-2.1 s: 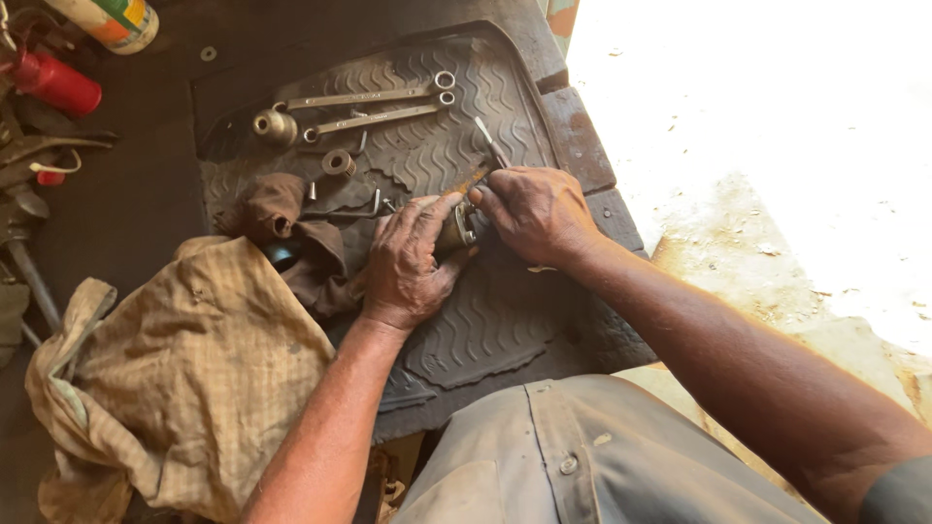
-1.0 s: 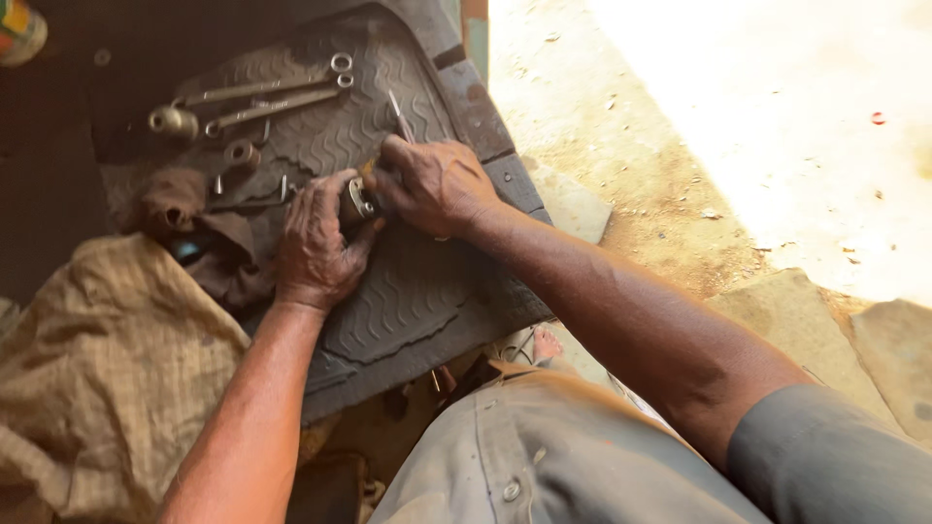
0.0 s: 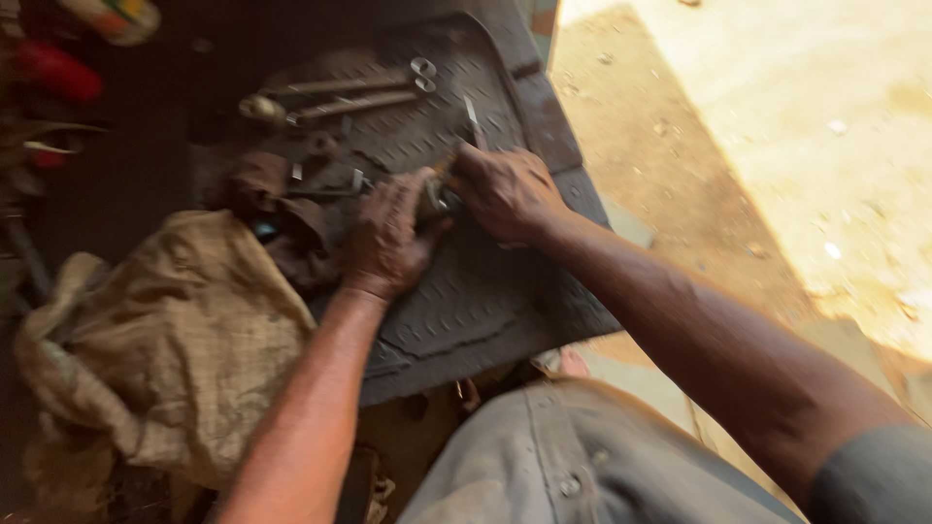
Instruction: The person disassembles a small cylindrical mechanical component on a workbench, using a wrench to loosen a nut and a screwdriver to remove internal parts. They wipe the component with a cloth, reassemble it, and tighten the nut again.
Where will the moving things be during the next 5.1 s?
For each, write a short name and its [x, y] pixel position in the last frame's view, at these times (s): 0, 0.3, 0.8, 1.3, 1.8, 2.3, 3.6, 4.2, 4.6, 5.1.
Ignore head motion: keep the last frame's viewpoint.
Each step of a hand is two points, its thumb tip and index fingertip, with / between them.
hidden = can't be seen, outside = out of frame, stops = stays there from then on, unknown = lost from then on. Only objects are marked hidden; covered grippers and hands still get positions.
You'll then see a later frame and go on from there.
large beige cloth: [167, 349] [167, 349] [167, 349] [167, 349] [167, 349] [167, 349] [198, 365] [182, 345] [189, 348] [226, 311]
small metal screw: [368, 182] [368, 182] [368, 182] [364, 181] [357, 172] [402, 222] [426, 257] [428, 250] [427, 251] [399, 266]
left hand: [448, 218]/[426, 167] [447, 223]/[426, 167] [412, 227]/[377, 183] [354, 184]/[356, 164] [357, 174]/[353, 167] [388, 224]/[398, 220] [65, 414]/[74, 425] [52, 391]/[70, 343] [134, 389]/[154, 348] [391, 312]/[384, 285]
right hand: [448, 180]/[462, 170] [453, 179]/[461, 165] [460, 185]/[453, 168] [460, 193]/[453, 176] [459, 190]/[455, 174] [428, 240]/[419, 212] [439, 284]/[442, 266] [439, 274]/[441, 257] [438, 269]/[440, 253] [422, 267]/[423, 257]

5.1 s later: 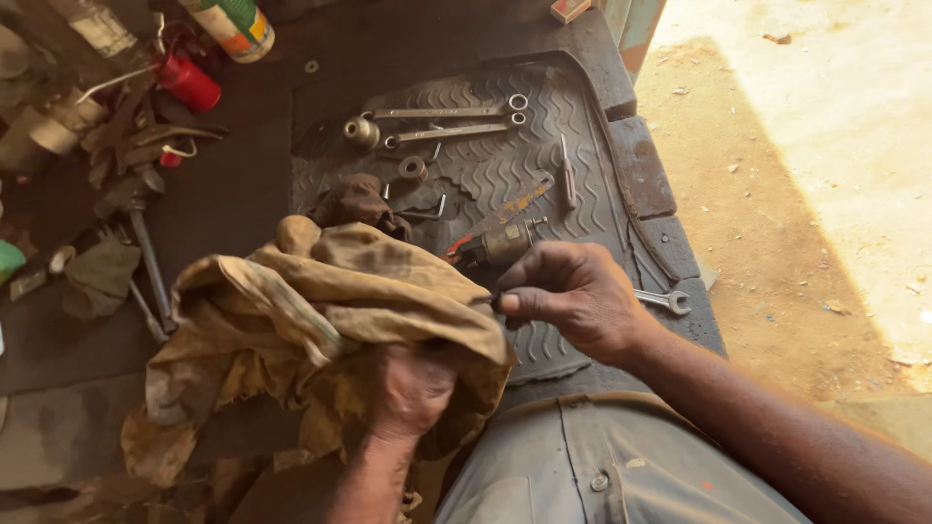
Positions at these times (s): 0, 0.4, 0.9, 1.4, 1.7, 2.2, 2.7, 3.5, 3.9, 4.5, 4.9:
left hand: [471, 342]/[465, 313] [488, 344]/[489, 330] [472, 343]/[482, 328] [474, 342]/[490, 329] [475, 328]/[490, 328] [434, 339]/[444, 317] [486, 355]/[495, 351] [484, 339]/[488, 332] [462, 311]/[479, 301] [474, 346]/[470, 321] [467, 332]/[473, 320]
right hand: [510, 303]/[509, 292] [499, 330]/[496, 320] [502, 342]/[504, 324] [505, 343]/[501, 321] [497, 360]/[504, 342] [531, 322]/[530, 360] [505, 322]/[495, 355] [511, 343]/[507, 320] [497, 370]/[486, 360] [516, 325]/[508, 273] [497, 344]/[498, 304]

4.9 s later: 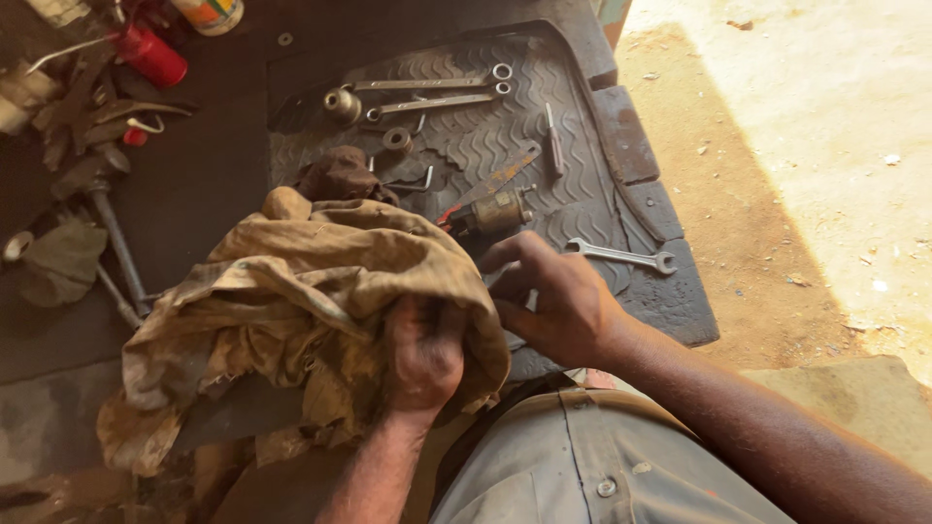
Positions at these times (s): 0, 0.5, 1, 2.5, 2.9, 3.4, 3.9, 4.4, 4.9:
left hand: [462, 298]/[467, 287] [463, 274]/[469, 266] [481, 288]/[480, 281] [475, 279]/[486, 270] [467, 266]/[478, 260] [482, 275]/[494, 269] [462, 261]/[478, 253] [450, 256]/[466, 244] [492, 290]/[480, 268]
right hand: [492, 308]/[492, 268] [497, 287]/[498, 273] [498, 264]/[494, 294] [500, 293]/[523, 274] [488, 305]/[500, 269] [488, 297]/[507, 271] [485, 297]/[498, 277] [497, 268]/[509, 270] [495, 266]/[501, 275]

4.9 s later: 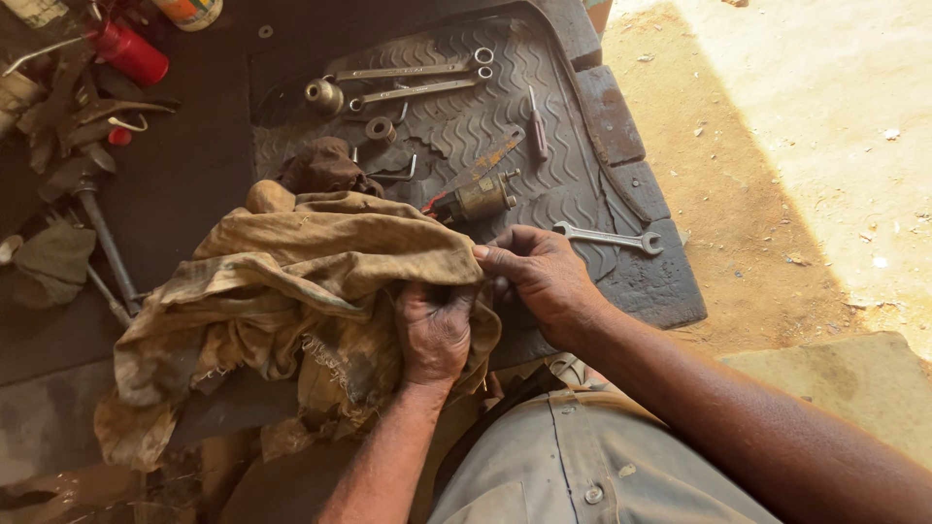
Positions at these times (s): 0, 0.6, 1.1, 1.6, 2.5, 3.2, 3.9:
large beige cloth: [299, 298] [296, 298] [302, 300] [295, 299] [281, 288] stops
small metal screw: hidden hidden hidden hidden [576, 178] [533, 193] [515, 202]
left hand: [478, 277]/[466, 255] [447, 255]/[456, 245] [463, 266]/[468, 263] [468, 268]/[468, 259] [211, 273]/[158, 245] [495, 219]/[480, 167] [502, 220]/[483, 171]
right hand: [480, 253]/[487, 262] [480, 285]/[483, 269] [492, 268]/[491, 250] [478, 259]/[491, 268] [586, 190]/[588, 173] [549, 202]/[546, 188] [531, 214]/[530, 194]

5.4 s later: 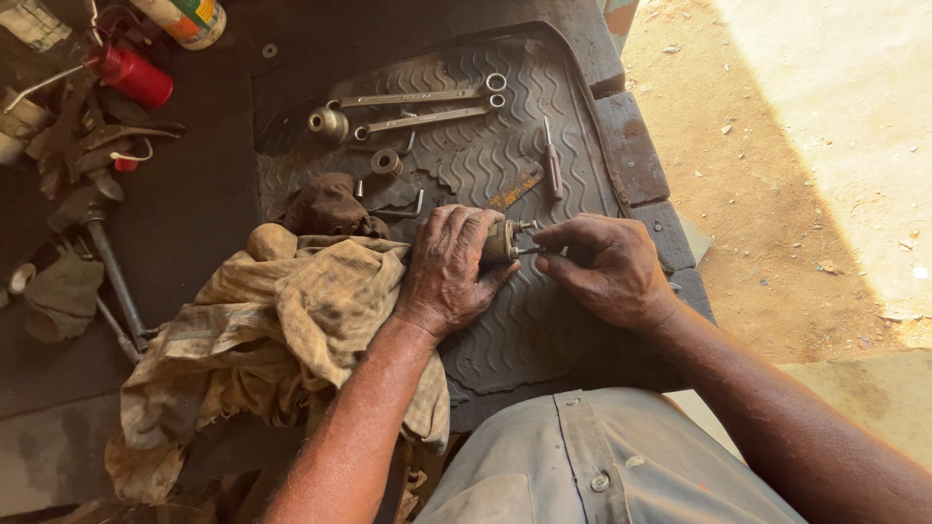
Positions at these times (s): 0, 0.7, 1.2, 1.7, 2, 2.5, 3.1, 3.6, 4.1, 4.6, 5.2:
right hand: [541, 262]/[542, 239] [530, 247]/[561, 258] [529, 248]/[560, 252] [531, 257]/[551, 251] [530, 259]/[548, 252] [529, 255]/[549, 237] [527, 257]/[545, 244] [525, 259]/[544, 244] [527, 252]/[550, 253] [523, 256]/[546, 251] [527, 261]/[540, 240]

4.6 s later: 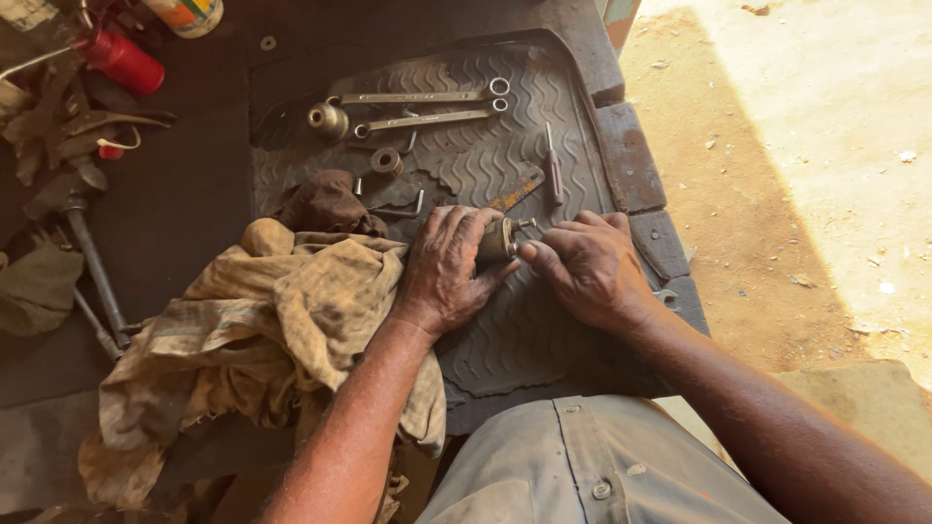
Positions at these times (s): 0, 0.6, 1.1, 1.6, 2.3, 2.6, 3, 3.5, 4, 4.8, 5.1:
cylindrical metal solenoid: [495, 240] [496, 240] [495, 238] [489, 249] [497, 264] [502, 264] [505, 263] [505, 265] [490, 264] stops
large beige cloth: [269, 335] [269, 335] [269, 335] [269, 335] [269, 335] [269, 335] [269, 335] [269, 335] [278, 358] [21, 299] [31, 272]
dark brown rag: [328, 204] [328, 204] [328, 204] [328, 204] [328, 204] [328, 204] [328, 204] [328, 204] [318, 219] [74, 201] hidden
left hand: [518, 264]/[496, 215] [518, 264]/[497, 213] [520, 261]/[495, 211] [513, 270]/[491, 219] [514, 273]/[503, 235] [513, 272]/[504, 232] [514, 268]/[506, 229] [511, 299]/[513, 240] [348, 355]/[328, 258] [66, 285]/[31, 251] [366, 275]/[355, 209]
right hand: [522, 260]/[544, 257] [525, 266]/[539, 246] [524, 261]/[544, 257] [620, 238]/[614, 234] [517, 257]/[537, 246] [517, 243]/[540, 245] [525, 251]/[540, 248] [527, 253]/[546, 252] [529, 248]/[550, 252] [531, 246]/[555, 252] [525, 261]/[542, 258]

